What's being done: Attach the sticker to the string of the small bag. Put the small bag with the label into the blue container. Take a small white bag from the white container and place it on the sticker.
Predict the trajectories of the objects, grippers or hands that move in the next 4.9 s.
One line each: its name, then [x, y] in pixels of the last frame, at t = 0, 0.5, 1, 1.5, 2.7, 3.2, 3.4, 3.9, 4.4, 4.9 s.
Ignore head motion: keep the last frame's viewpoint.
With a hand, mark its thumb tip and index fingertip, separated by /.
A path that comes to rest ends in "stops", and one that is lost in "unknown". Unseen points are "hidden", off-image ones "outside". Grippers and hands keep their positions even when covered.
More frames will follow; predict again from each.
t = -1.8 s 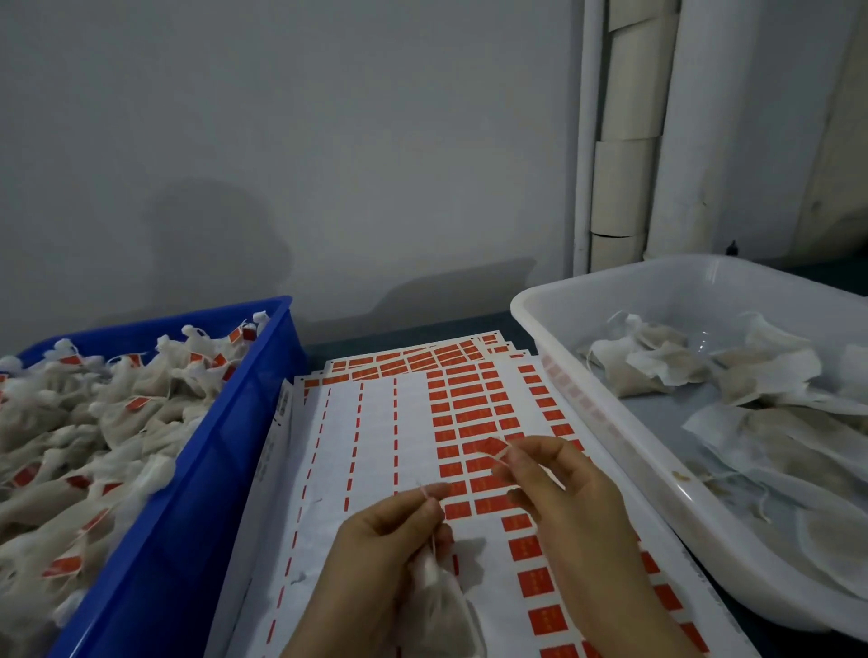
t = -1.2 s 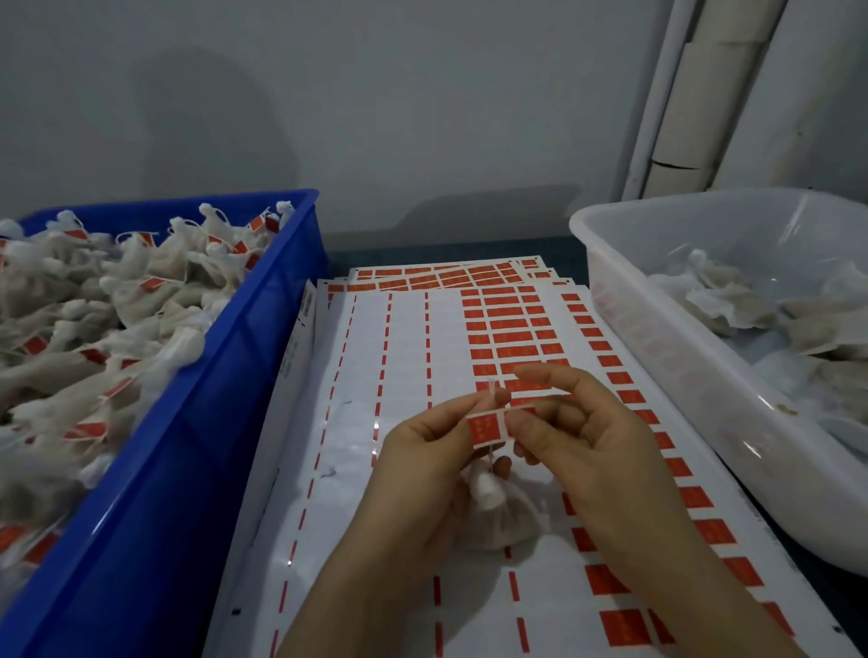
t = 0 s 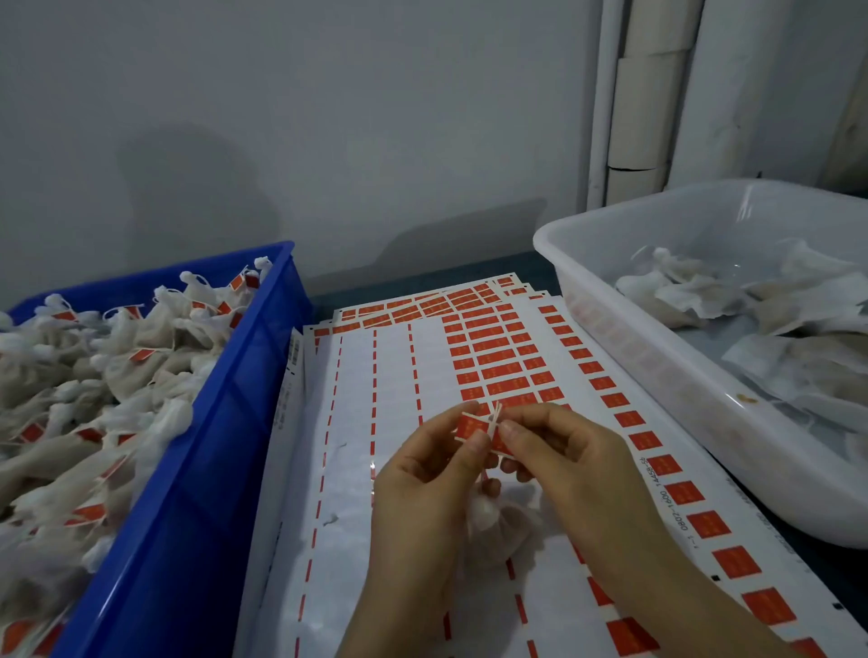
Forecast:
small white drawstring bag: [496, 529] [471, 512] [469, 512] [477, 524] [488, 514] [317, 360] hidden hidden hidden hidden
red sticker label: [484, 430] [479, 427] [487, 426] [487, 429] [466, 448] [288, 322] hidden hidden hidden hidden
white sheet of red stickers: [465, 471] [465, 471] [465, 471] [465, 471] [465, 471] [465, 471] [465, 471] [465, 471] [473, 493] [476, 499]
left hand: [486, 435]/[484, 404] [482, 449]/[473, 429] [479, 444]/[480, 418] [477, 439]/[492, 423] [461, 433]/[472, 441] [274, 317]/[277, 326] unknown
right hand: [500, 427]/[503, 423] [492, 435]/[499, 436] [498, 443]/[499, 406] [508, 434]/[507, 426] [475, 468]/[473, 464] [513, 418]/[489, 422] [501, 417]/[492, 416] [503, 416]/[500, 413] [674, 285]/[649, 282] [866, 438]/[839, 388]

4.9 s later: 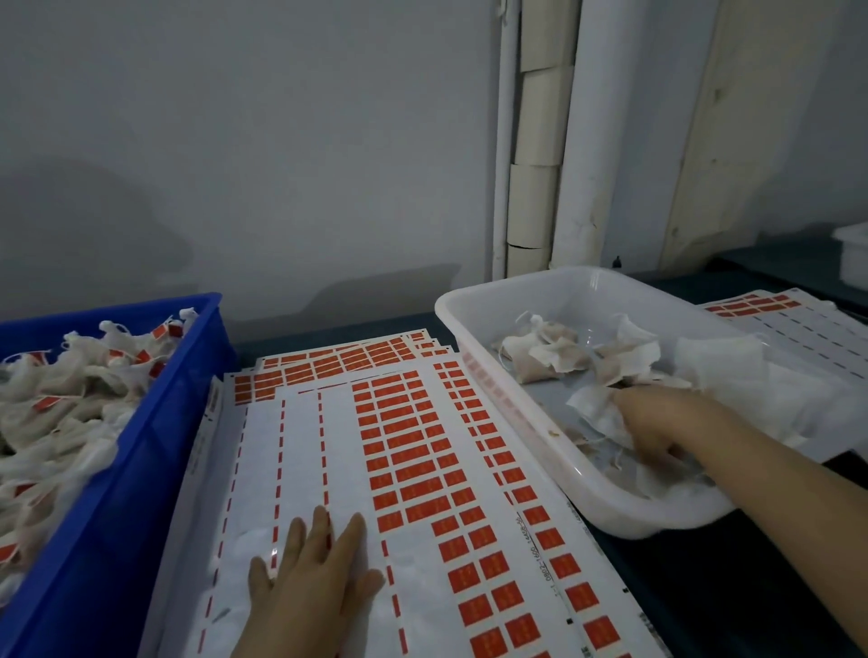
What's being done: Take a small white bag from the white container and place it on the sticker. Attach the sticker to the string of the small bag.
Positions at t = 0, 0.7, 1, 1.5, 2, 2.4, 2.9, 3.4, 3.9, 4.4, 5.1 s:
small white drawstring bag: [627, 418] [545, 337] [414, 427] [384, 475] [377, 486] [369, 492] [372, 495] [372, 499] [353, 493] [353, 493] [345, 492]
left hand: [391, 571]/[354, 507] [392, 575]/[350, 496] [344, 408]/[334, 386] [368, 445]/[373, 426] [351, 444]/[357, 451] [349, 445]/[353, 439] [356, 447]/[358, 454] [356, 453]/[359, 448] [352, 465]/[347, 455] [359, 460]/[360, 452] [310, 435]/[343, 461]
right hand: [644, 459]/[635, 425] [535, 284]/[532, 300] [387, 364]/[390, 381] [379, 409]/[373, 430] [360, 445]/[362, 435] [362, 447]/[366, 444] [382, 423]/[380, 433] [402, 407]/[377, 412] [344, 464]/[346, 464] [364, 450]/[366, 465] [335, 481]/[335, 487]

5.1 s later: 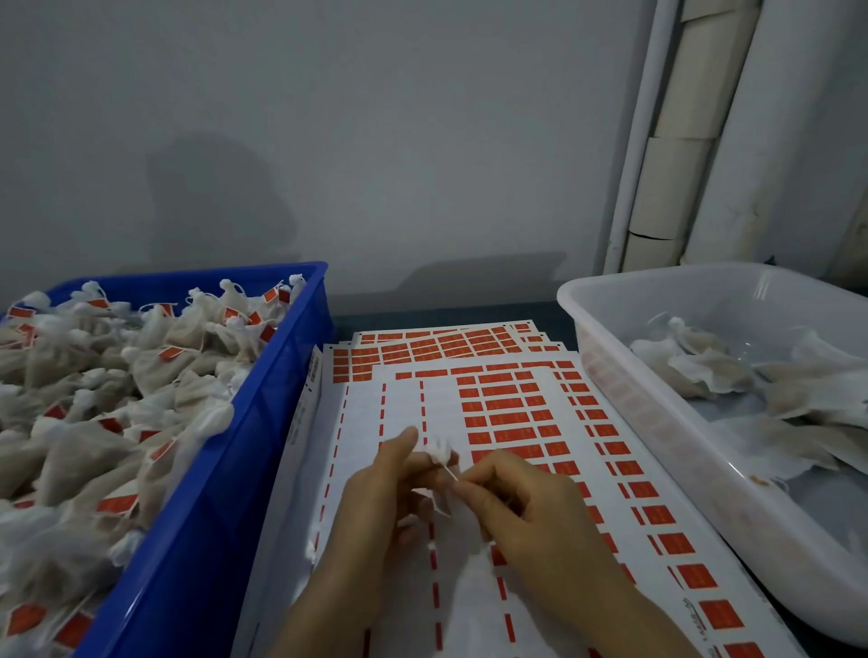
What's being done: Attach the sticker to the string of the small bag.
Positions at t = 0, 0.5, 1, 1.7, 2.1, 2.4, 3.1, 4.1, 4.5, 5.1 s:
small white drawstring bag: [437, 488] [418, 474] [434, 487] [436, 497] [440, 491] [438, 491] [443, 495] [459, 519] [457, 521] [467, 531]
left hand: [421, 426]/[451, 461] [423, 465]/[425, 463] [424, 450]/[413, 459] [435, 454]/[437, 478] [447, 465]/[449, 465] [449, 460]/[448, 440] [438, 444]/[454, 425] [440, 467]/[449, 465] [437, 443]/[454, 449] [456, 460]/[470, 458]
right hand: [459, 491]/[455, 497] [435, 508]/[436, 510] [442, 484]/[448, 486] [449, 506]/[461, 500] [442, 512]/[445, 497] [430, 519]/[439, 497] [447, 477]/[444, 464] [471, 461]/[465, 456] [464, 463]/[456, 439] [475, 454]/[478, 472]

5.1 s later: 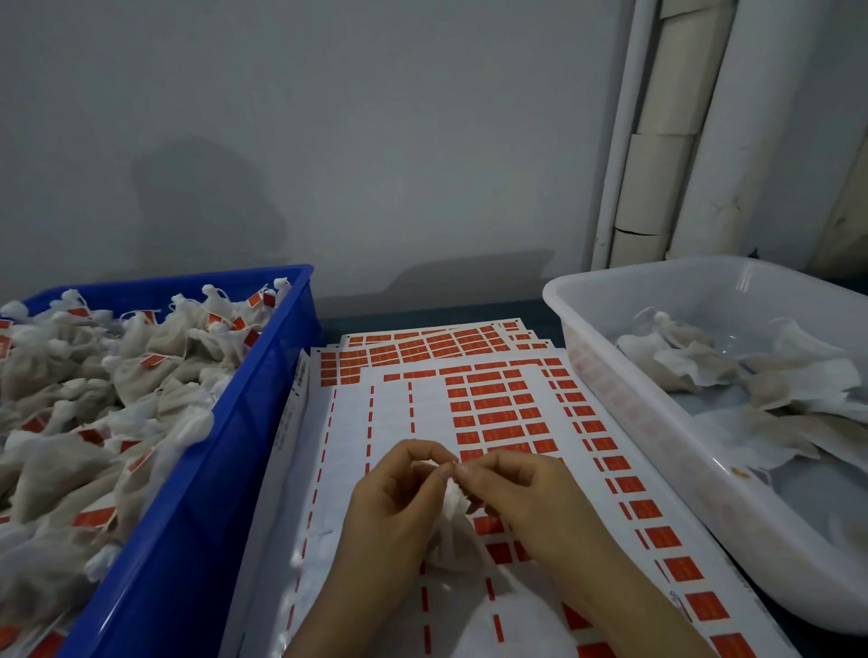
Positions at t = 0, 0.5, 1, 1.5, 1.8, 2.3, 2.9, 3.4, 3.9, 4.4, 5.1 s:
small white drawstring bag: [454, 532] [453, 531] [462, 544] [443, 522] [448, 556] [435, 604] [424, 585] [424, 592] [429, 589] [427, 590] [423, 580]
red sticker label: [499, 552] [499, 552] [499, 552] [499, 552] [499, 552] [499, 552] [499, 552] [499, 552] [493, 556] [492, 553] [539, 472]
left hand: [442, 461]/[456, 458] [440, 452]/[455, 458] [484, 484]/[467, 449] [452, 460]/[451, 467] [441, 470]/[465, 474] [488, 497]/[492, 495] [445, 462]/[455, 478] [445, 464]/[454, 481] [451, 467]/[459, 483] [452, 466]/[462, 486] [428, 449]/[437, 439]
right hand: [461, 454]/[464, 473] [460, 453]/[459, 468] [477, 443]/[466, 447] [506, 428]/[501, 442] [490, 436]/[492, 449] [479, 460]/[477, 459] [476, 492]/[466, 478] [467, 564]/[489, 487] [469, 550]/[469, 506] [477, 537]/[475, 504] [551, 467]/[547, 459]

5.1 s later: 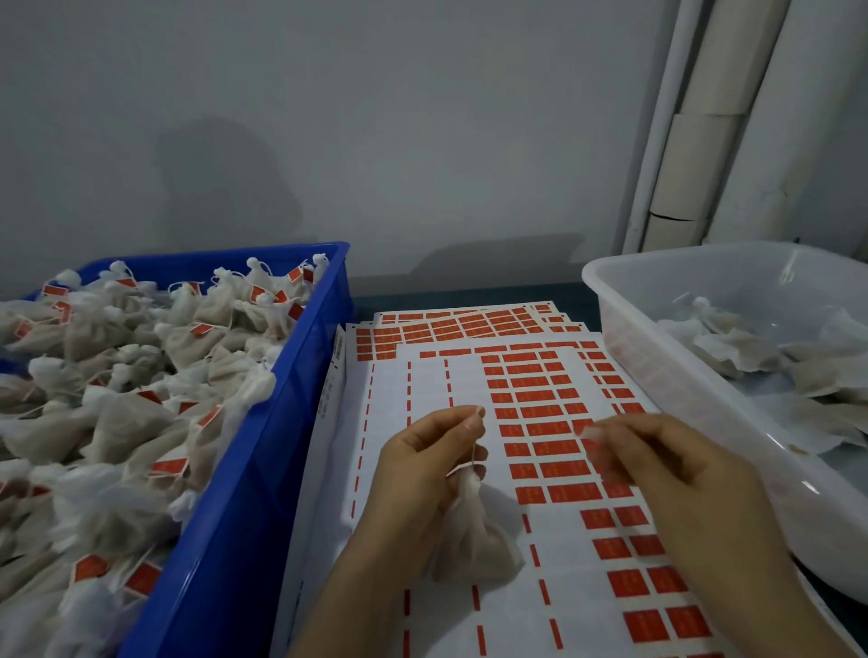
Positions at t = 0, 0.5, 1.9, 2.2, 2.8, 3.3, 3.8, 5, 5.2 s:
small white drawstring bag: [473, 540] [472, 533] [488, 532] [490, 531] [495, 533] [486, 533] [483, 520] stops
red sticker label: [593, 442] [516, 400] [491, 427] [495, 430] [507, 421] [496, 421] [491, 413] stops
left hand: [478, 418]/[484, 410] [474, 420]/[475, 409] [503, 436]/[489, 405] [508, 436]/[494, 407] [509, 441]/[509, 408] [489, 429]/[493, 412] [480, 416]/[488, 406] [472, 415]/[481, 405] [474, 415]/[481, 405]
right hand: [607, 437]/[599, 431] [533, 403]/[524, 389] [501, 419]/[508, 409] [504, 417]/[511, 415] [518, 420]/[514, 413] [499, 430]/[506, 398] [505, 424]/[522, 401] [509, 415]/[523, 401] [502, 426]/[500, 404]

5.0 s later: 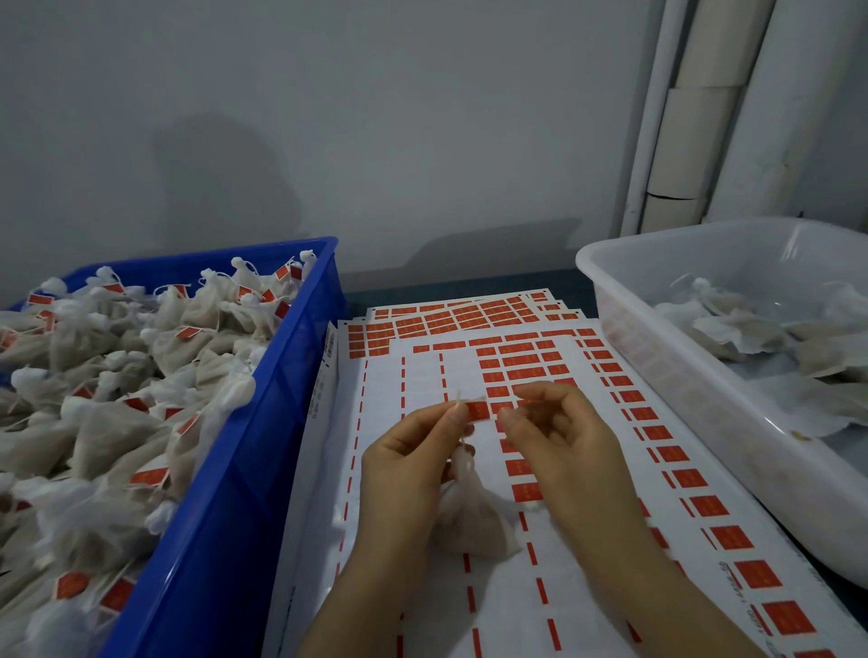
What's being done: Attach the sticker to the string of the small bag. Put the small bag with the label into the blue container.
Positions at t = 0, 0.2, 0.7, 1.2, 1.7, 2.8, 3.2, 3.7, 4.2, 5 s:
small white drawstring bag: [475, 516] [476, 515] [477, 516] [485, 520] [474, 513] [461, 506] [464, 448] [226, 320] [208, 315] [181, 308]
red sticker label: [476, 410] [480, 411] [486, 419] [478, 429] [479, 421] [449, 406] hidden hidden hidden hidden
left hand: [460, 411]/[471, 401] [463, 412]/[471, 400] [474, 417]/[476, 404] [480, 418]/[482, 426] [462, 408]/[468, 407] [423, 400]/[421, 388] [419, 427]/[423, 411] unknown
right hand: [499, 410]/[513, 395] [490, 422]/[489, 399] [496, 424]/[496, 409] [490, 432]/[485, 424] [483, 433]/[480, 415] [457, 464]/[470, 470] [472, 419]/[481, 407] [235, 298]/[242, 291] [374, 287]/[364, 296] [793, 435]/[778, 353]

